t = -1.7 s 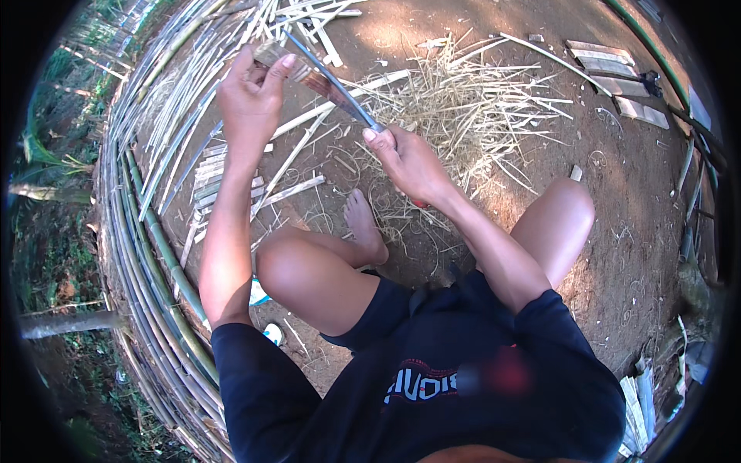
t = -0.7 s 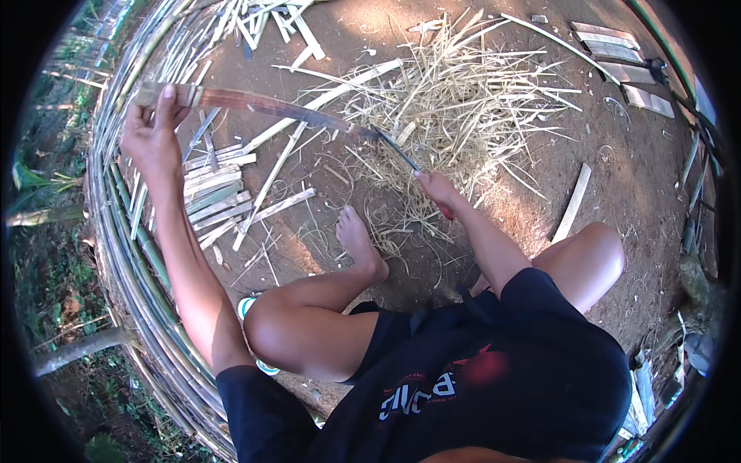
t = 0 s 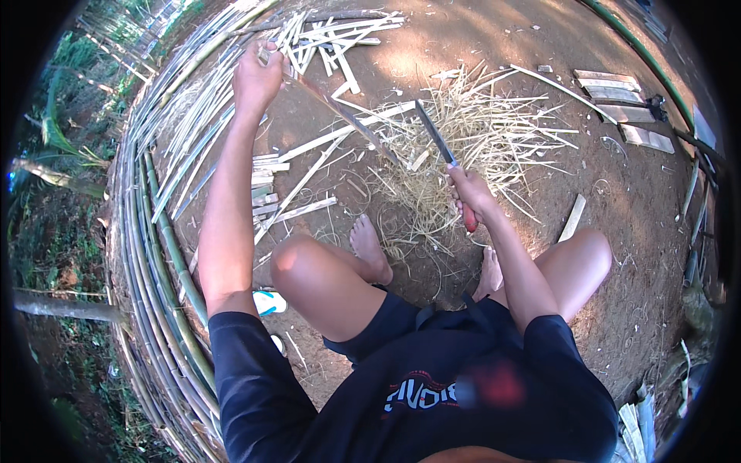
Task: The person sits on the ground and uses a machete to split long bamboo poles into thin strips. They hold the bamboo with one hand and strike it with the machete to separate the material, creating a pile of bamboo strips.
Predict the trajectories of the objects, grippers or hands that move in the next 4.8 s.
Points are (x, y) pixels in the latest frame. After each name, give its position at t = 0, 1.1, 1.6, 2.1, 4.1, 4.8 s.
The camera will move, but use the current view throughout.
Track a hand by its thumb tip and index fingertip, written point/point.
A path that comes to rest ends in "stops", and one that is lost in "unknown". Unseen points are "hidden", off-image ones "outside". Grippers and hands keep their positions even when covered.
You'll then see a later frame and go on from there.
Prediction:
machete with red handle: (447, 156) (440, 137) (430, 129) (399, 118) (429, 115) (388, 157)
flat bamboo strip with dark brown back: (338, 109) (347, 104) (352, 116) (357, 125) (408, 128) (365, 134)
left hand: (279, 53)/(271, 49) (312, 53)/(299, 41) (314, 66)/(304, 54) (331, 97)/(323, 81) unknown
right hand: (449, 167)/(453, 185) (437, 161)/(440, 173) (425, 171)/(436, 180) (405, 178)/(417, 177) (441, 188)/(453, 182) (411, 199)/(418, 196)

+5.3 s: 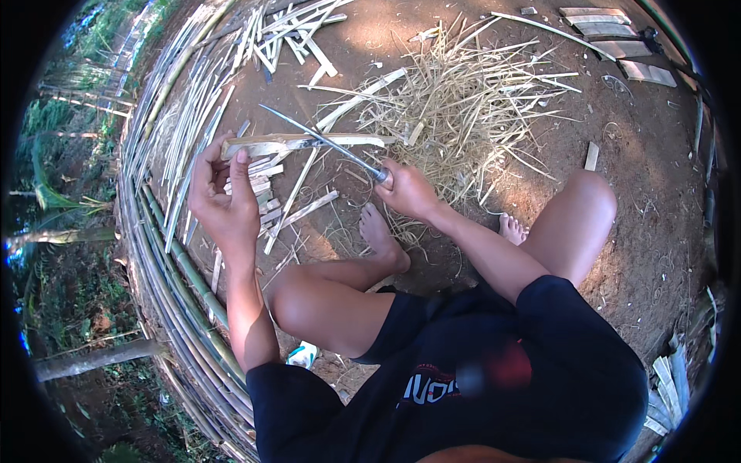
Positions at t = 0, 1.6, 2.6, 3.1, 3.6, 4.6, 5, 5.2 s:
machete with red handle: (346, 154) (334, 217) (391, 167) (417, 174) (434, 178) (376, 170) (374, 185) (393, 179)
flat bamboo strip with dark brown back: (303, 142) (301, 198) (297, 182) (301, 180) (320, 165) (319, 154) (321, 168) (317, 168)
left hand: (239, 150)/(226, 136) (223, 235)/(210, 223) (206, 228)/(200, 222) (204, 224)/(201, 215) (233, 196)/(229, 181) (247, 151)/(233, 135) (237, 184)/(226, 171) (232, 185)/(220, 175)
right hand: (382, 185)/(386, 175) (383, 227)/(382, 218) (411, 192)/(412, 188) (431, 195)/(435, 192) (439, 200)/(446, 203) (402, 223)/(414, 212) (413, 222)/(415, 218) (419, 208)/(421, 204)

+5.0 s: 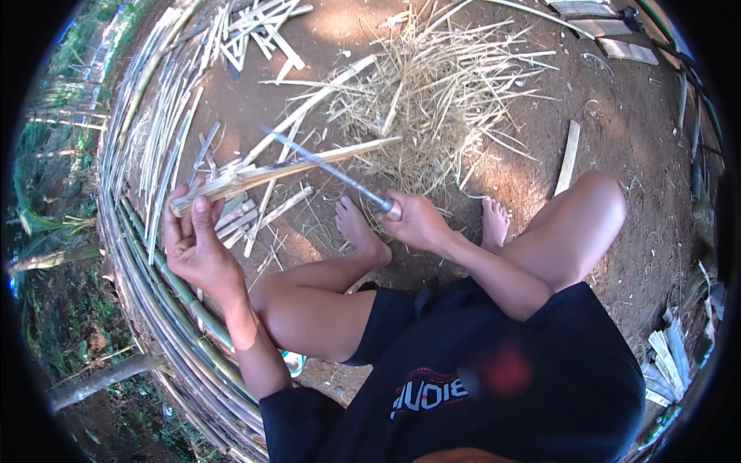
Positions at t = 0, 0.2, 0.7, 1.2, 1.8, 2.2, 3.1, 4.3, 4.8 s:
machete with red handle: (346, 179) (366, 171) (341, 202) (395, 161) (387, 170) (391, 166) (398, 164) (441, 182) (441, 182)
flat bamboo strip with dark brown back: (284, 169) (280, 169) (283, 164) (289, 159) (289, 157) (289, 159) (295, 159) (277, 107) (435, 47)
left hand: (195, 197)/(185, 183) (192, 198)/(180, 187) (178, 198)/(172, 188) (175, 193)/(172, 185) (174, 185)/(170, 178) (174, 197)/(166, 185) (173, 202)/(163, 190) unknown
right hand: (390, 215)/(391, 210) (395, 199)/(397, 195) (398, 204)/(398, 203) (416, 178)/(418, 179) (422, 185)/(424, 185) (405, 192)/(409, 189) (417, 189)/(419, 187) (358, 192)/(357, 157) (391, 118)/(392, 133)

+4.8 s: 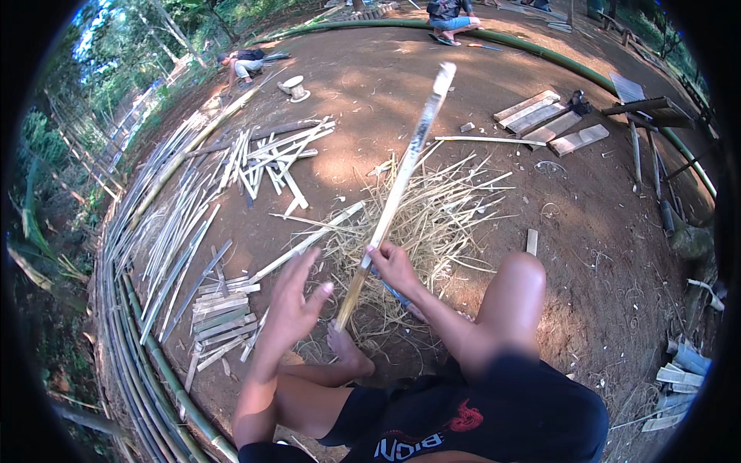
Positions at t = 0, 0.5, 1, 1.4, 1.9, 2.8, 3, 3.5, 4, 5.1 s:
machete with red handle: (405, 302) (405, 302) (405, 302) (397, 298) (392, 294) (302, 320) (307, 319) (319, 328) (351, 292) (392, 285)
flat bamboo strip with dark brown back: (395, 197) (350, 285) (313, 292) (290, 301) (295, 284) (298, 312) (296, 319) (308, 325) (292, 309) (277, 283)
left hand: (327, 285)/(305, 250) (303, 358)/(289, 339) (258, 317)/(251, 313) (222, 305)/(216, 302) (225, 273)/(225, 272) (248, 335)/(238, 329) (252, 351)/(239, 345) (272, 366)/(257, 360) (226, 337)/(219, 331) (199, 278)/(203, 279)
right hand: (365, 252)/(367, 264) (353, 275)/(353, 285) (364, 312)/(372, 318) (405, 313)/(415, 304) (389, 304)/(397, 305) (343, 353)/(347, 346) (352, 354)/(358, 351) (369, 351)/(373, 348) (378, 316)/(380, 320) (406, 305)/(412, 306)

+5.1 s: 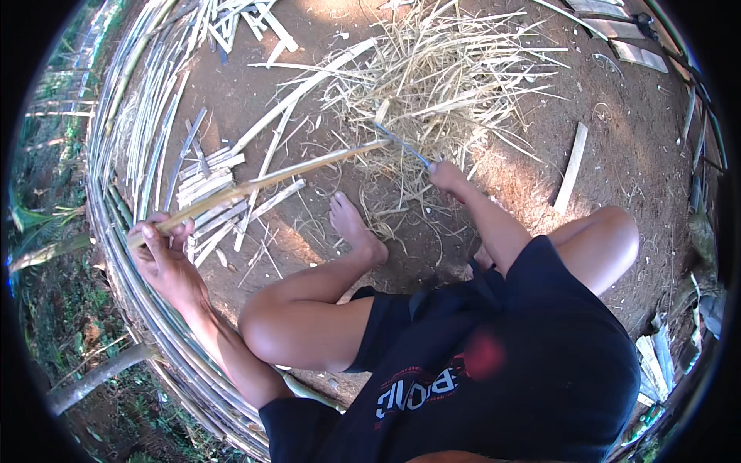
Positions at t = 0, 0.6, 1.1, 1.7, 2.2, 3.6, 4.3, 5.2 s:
machete with red handle: (418, 156) (420, 165) (306, 183) (344, 234) (338, 247) (386, 211) (378, 194) (321, 236)
flat bamboo strip with dark brown back: (257, 184) (257, 193) (252, 207) (312, 268) (325, 273) (337, 254) (310, 234) (294, 217)
left hand: (143, 224)/(151, 219) (145, 234)/(148, 233) (155, 255)/(153, 235) (250, 329)/(240, 308) (271, 342)/(259, 328) (278, 355)/(254, 332) (231, 335)/(219, 315) (203, 318)/(194, 295)
right hand: (430, 176)/(435, 176) (425, 189)/(428, 186) (339, 225)/(348, 213) (384, 285)/(397, 273) (388, 292)/(393, 283) (415, 264)/(423, 256) (409, 230)/(410, 228) (379, 247)/(380, 238)

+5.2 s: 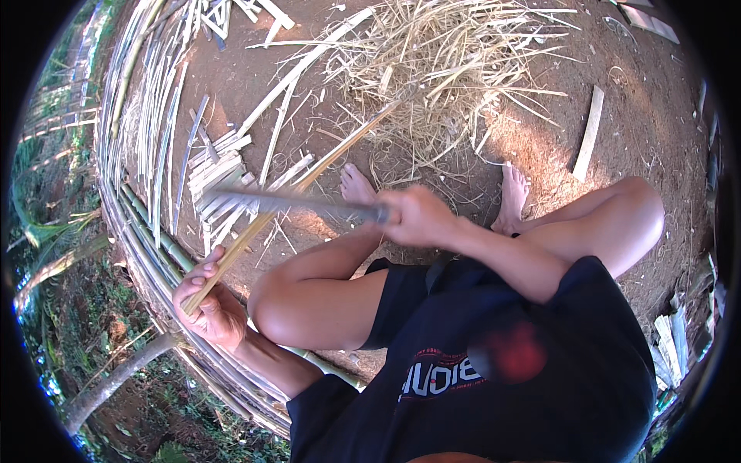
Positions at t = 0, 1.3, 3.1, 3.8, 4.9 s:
machete with red handle: (328, 208) (371, 148) (361, 161) (345, 165) (396, 148)
flat bamboo strip with dark brown back: (294, 191) (283, 185) (292, 195) (289, 188) (279, 201)
left hand: (204, 302)/(196, 279) (191, 298)/(183, 275) (162, 306)/(210, 322) (144, 297)/(186, 317) (166, 290)/(192, 301)
right hand: (389, 217)/(390, 208) (414, 171)/(414, 169) (402, 178)/(402, 175) (397, 171)/(398, 168) (419, 175)/(422, 174)

